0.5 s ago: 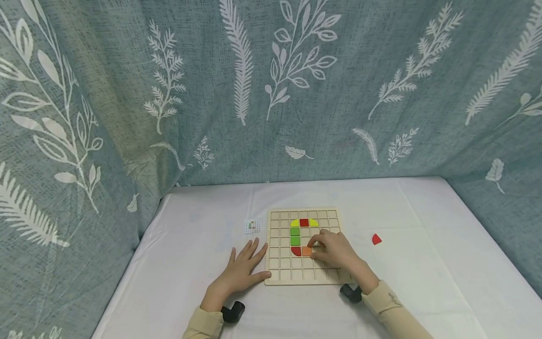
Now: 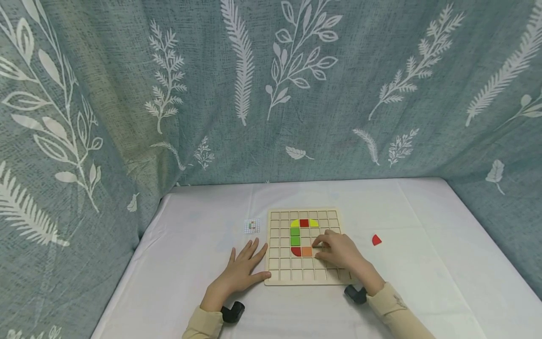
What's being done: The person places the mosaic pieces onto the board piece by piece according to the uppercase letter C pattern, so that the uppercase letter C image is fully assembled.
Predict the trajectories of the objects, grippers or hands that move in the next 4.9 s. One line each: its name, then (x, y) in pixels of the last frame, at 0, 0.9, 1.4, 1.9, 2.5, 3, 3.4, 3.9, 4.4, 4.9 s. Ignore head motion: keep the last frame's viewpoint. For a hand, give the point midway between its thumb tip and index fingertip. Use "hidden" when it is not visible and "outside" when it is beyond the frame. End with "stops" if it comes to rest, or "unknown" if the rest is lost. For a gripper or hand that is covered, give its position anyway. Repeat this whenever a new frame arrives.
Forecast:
red quarter-circle mosaic piece: (376, 240) hidden hidden (377, 240) (378, 239) (377, 238) (376, 239) (363, 241) (351, 240) (339, 243)
right hand: (302, 249) (329, 243) (345, 240) (356, 239) (365, 236) (368, 239) (366, 239) (354, 240) (342, 238) (329, 241)

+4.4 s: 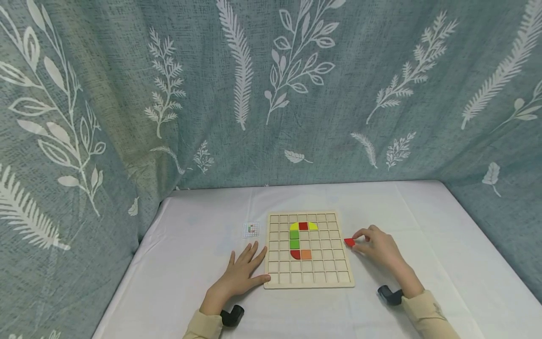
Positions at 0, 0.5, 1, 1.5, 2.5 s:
red quarter-circle mosaic piece: (350, 242) (338, 245) (328, 249) (321, 253) hidden
right hand: (341, 241) (328, 244) (319, 247) (312, 252) unknown

